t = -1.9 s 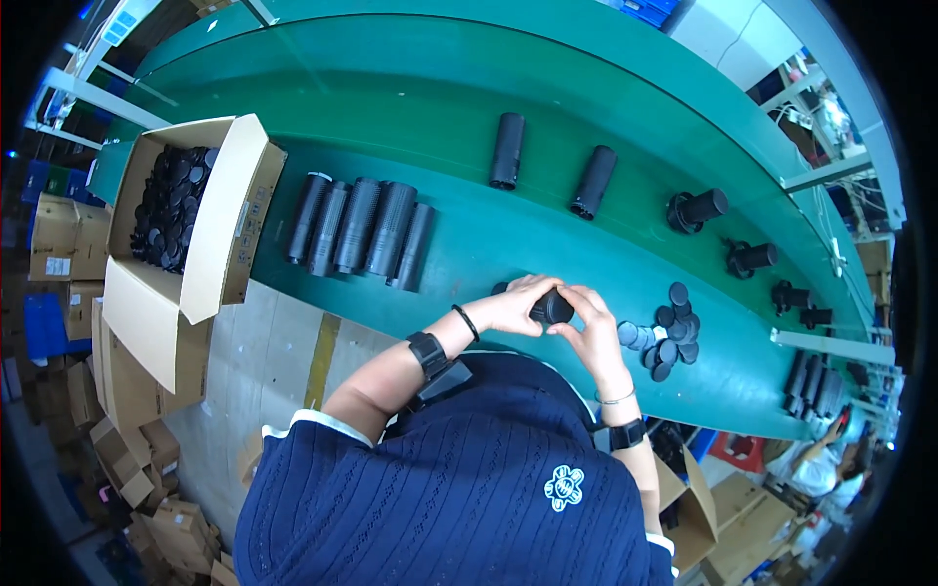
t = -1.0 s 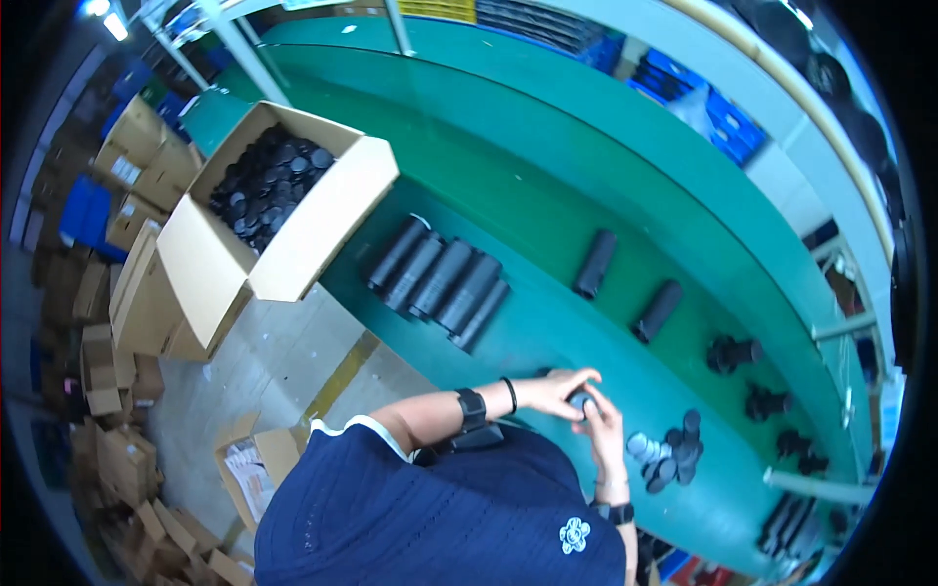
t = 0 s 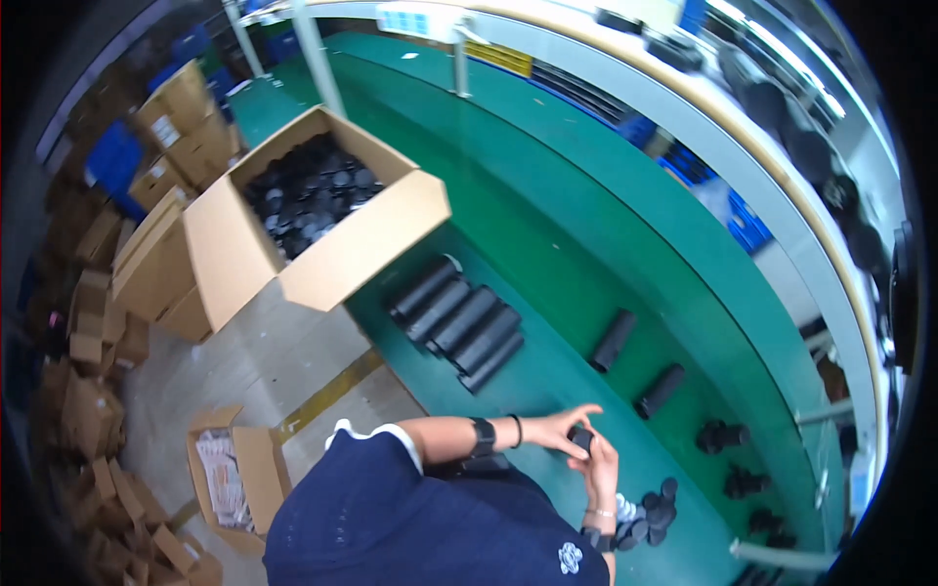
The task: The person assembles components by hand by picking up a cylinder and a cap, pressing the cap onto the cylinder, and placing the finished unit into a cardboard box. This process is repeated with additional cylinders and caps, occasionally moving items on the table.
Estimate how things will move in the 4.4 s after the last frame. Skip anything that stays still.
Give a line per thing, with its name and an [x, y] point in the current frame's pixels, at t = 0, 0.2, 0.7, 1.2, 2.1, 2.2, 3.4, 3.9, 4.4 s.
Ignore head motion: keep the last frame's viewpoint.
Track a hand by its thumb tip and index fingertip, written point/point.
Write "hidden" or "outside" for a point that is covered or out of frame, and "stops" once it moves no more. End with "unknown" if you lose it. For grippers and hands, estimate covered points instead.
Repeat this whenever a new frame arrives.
black plastic cylinder: [575, 437] [578, 429] [636, 316] [632, 336] stops
black plastic cylinder: [485, 338] [485, 338] [485, 338] [485, 338] [567, 433] [565, 434] [575, 432] [582, 449] [573, 439]
round black cap: hidden hidden hidden hidden [606, 487] [604, 485] [610, 471] [586, 480] [608, 480]
left hand: [582, 457]/[601, 411] [567, 449]/[576, 420] [586, 322]/[579, 291] [512, 328]/[505, 308] [558, 441]/[557, 425] [558, 443]/[558, 427] [571, 453]/[591, 421] [573, 469]/[600, 446] [589, 449]/[596, 417]
right hand: [597, 437]/[585, 429] [601, 444]/[591, 433] [568, 516]/[569, 505] [576, 528]/[576, 519] [602, 490]/[606, 488] [600, 487]/[602, 485] [627, 475]/[617, 450] [573, 491]/[591, 459] [629, 480]/[612, 460]

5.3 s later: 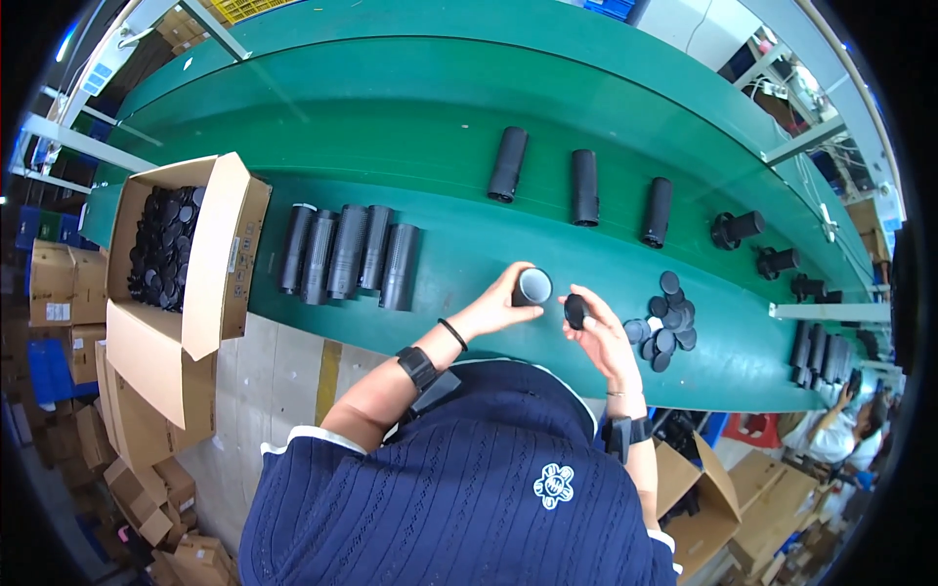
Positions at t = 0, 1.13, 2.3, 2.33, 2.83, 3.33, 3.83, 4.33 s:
black plastic cylinder: [529, 290] [514, 291] [591, 337] [590, 339] [589, 328] [579, 336] [557, 241] [492, 135]
round black cap: [575, 311] [545, 296] [517, 308] [518, 311] [514, 298] [512, 307] [532, 204] hidden
left hand: [541, 313]/[535, 268] [548, 310]/[546, 282] [528, 329]/[537, 279] [527, 331]/[537, 281] [528, 320]/[531, 274] [527, 324]/[524, 281] [539, 263]/[522, 235] [474, 168]/[447, 142]
right hand: [592, 315]/[576, 285] [546, 318]/[551, 286] [528, 304]/[518, 288] [529, 305]/[518, 289] [530, 293]/[517, 282] [526, 305]/[514, 288] [571, 302]/[561, 288] [627, 334]/[628, 330]

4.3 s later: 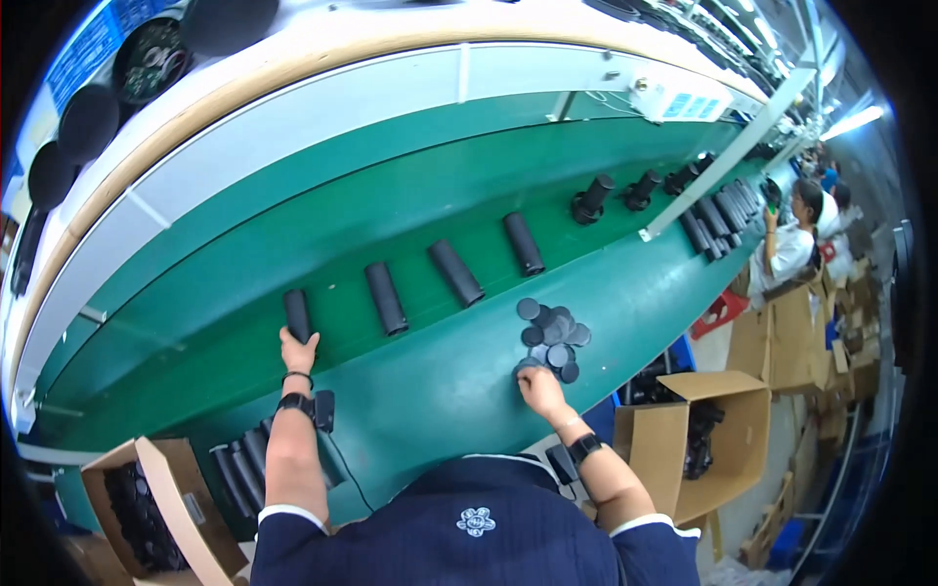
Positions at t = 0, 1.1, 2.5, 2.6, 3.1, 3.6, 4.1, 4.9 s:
black plastic cylinder: [298, 318] [330, 346] stops
black plastic cylinder: hidden hidden [339, 441] [340, 441] [403, 460] [391, 469] [407, 463] [409, 434]
round black cap: [524, 388] [524, 388] [497, 383] [485, 390] [420, 452] [388, 454] [411, 451] [424, 454]
left hand: [317, 334]/[285, 325] [315, 418]/[298, 398] [344, 429]/[303, 407] [344, 428]/[313, 409] [428, 459]/[427, 424] [437, 459]/[429, 423] [448, 463]/[448, 424] [445, 434]/[422, 404]
right hand: [521, 381]/[521, 375] [506, 392]/[508, 389] [513, 358]/[517, 358] [499, 365]/[502, 363] [426, 405]/[420, 401] [455, 416]/[425, 383] [454, 394]/[427, 396] [476, 406]/[450, 392]

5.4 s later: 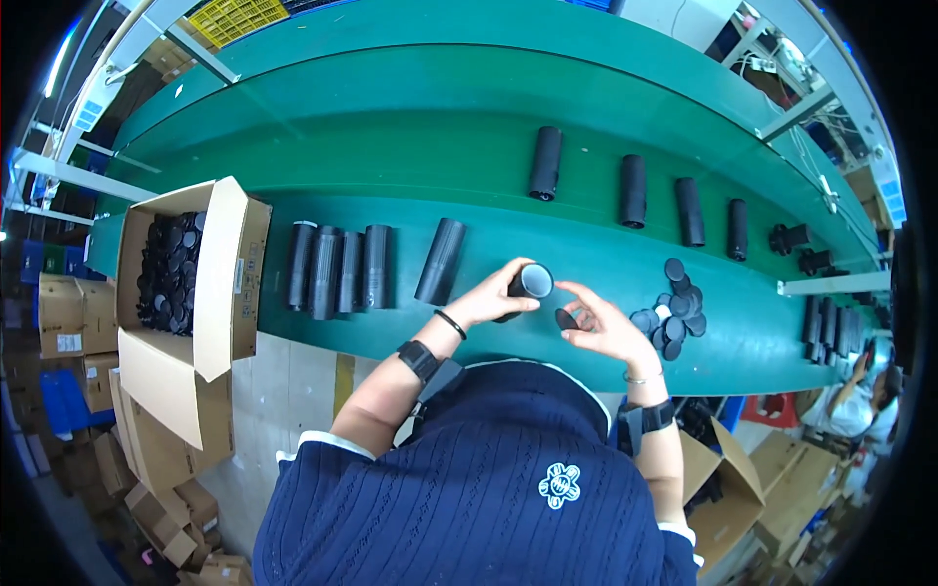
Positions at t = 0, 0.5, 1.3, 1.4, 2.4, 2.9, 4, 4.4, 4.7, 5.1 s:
black plastic cylinder: [522, 289] [528, 296] [533, 300] [534, 302] [518, 308] stops
round black cap: [569, 318] [563, 329] [570, 335] [580, 328] [551, 306] [550, 308] [545, 309] [541, 309] stops
left hand: [538, 309]/[538, 267] [540, 322]/[536, 279] [547, 324]/[545, 282] [548, 326]/[547, 284] [560, 328]/[553, 291] stops
right hand: [568, 333]/[561, 285] [561, 347]/[544, 296] [571, 352]/[558, 307] [582, 346]/[566, 310] [560, 330]/[555, 292] [559, 328]/[553, 293] [552, 333]/[549, 296] [550, 332]/[548, 297] [546, 333]/[546, 295] [544, 310]/[534, 293]

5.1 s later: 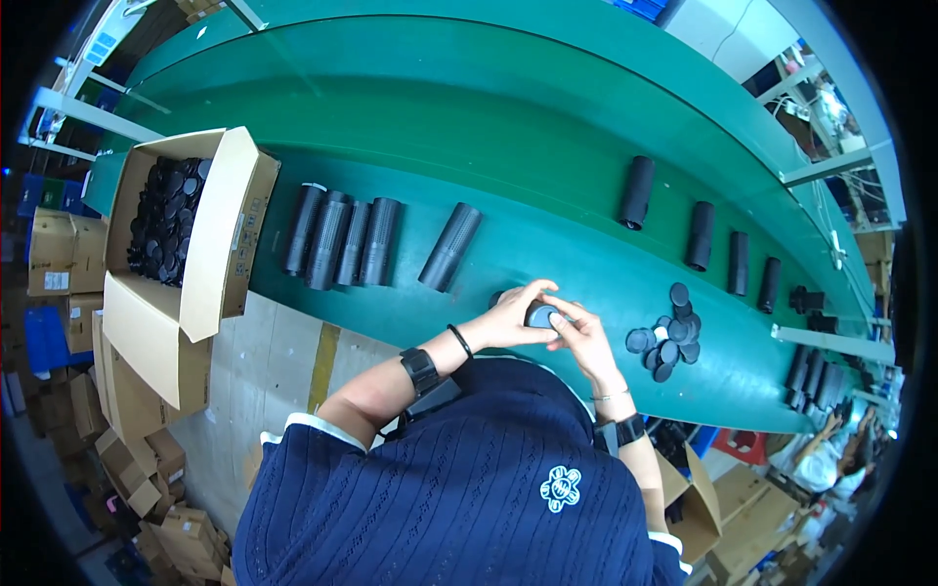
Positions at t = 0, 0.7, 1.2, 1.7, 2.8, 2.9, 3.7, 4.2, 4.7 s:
black plastic cylinder: [528, 311] [549, 317] [562, 235] [609, 163] [656, 198] stops
black plastic cylinder: [450, 248] [450, 248] [450, 248] [505, 267] [520, 284] [522, 282] [538, 307] [539, 327] [539, 328]
round black cap: [542, 315] [537, 311] [550, 198] hidden hidden hidden hidden hidden hidden
round black cap: hidden hidden hidden hidden hidden hidden [619, 303] [575, 305] [574, 306]
left hand: [551, 333]/[556, 286] [549, 328]/[551, 285] [497, 224]/[474, 195] [516, 281]/[517, 236] [529, 307]/[528, 295] [527, 307]/[525, 295] [553, 325]/[564, 288] [548, 347]/[573, 309] [552, 342]/[574, 304]
right hand: [553, 316]/[545, 296] [548, 305]/[537, 293] [550, 273]/[571, 243] [599, 211]/[608, 179] [549, 302]/[550, 293] [560, 302]/[561, 293] [634, 308]/[635, 301] [591, 316]/[585, 285] [583, 325]/[571, 288]

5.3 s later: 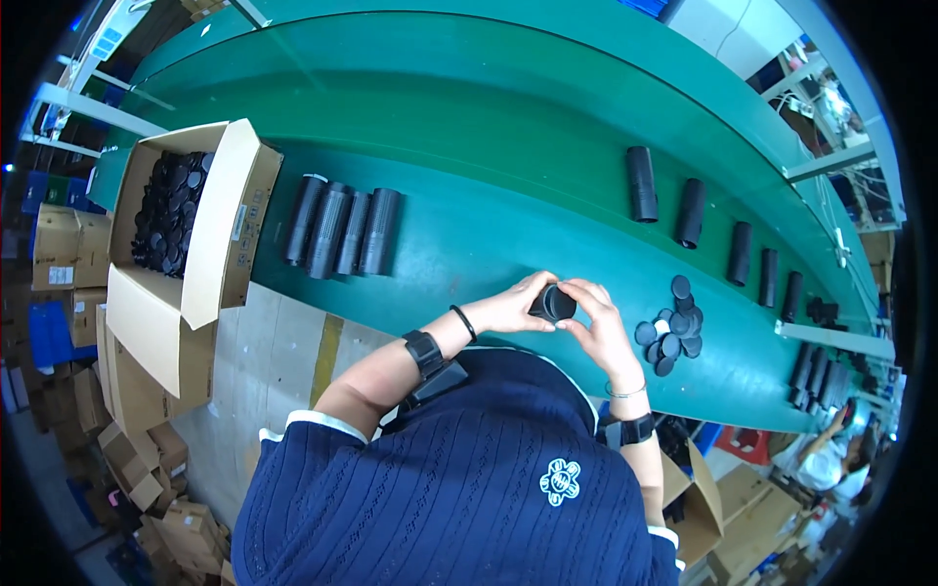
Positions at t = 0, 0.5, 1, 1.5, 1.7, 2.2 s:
black plastic cylinder: [544, 302] [537, 302] [529, 300] [530, 305] [523, 307] [525, 282]
round black cap: [560, 302] [557, 304] [550, 301] [537, 309] [524, 303] [497, 255]
left hand: [551, 331]/[561, 283] [552, 331]/[563, 285] [559, 324]/[561, 289] [548, 329]/[557, 278] [540, 324]/[550, 271] [504, 238]/[524, 232]
right hand: [564, 327]/[564, 287] [561, 328]/[562, 289] [556, 329]/[554, 291] [547, 308]/[538, 290] [535, 302]/[525, 287] [527, 317]/[539, 266]

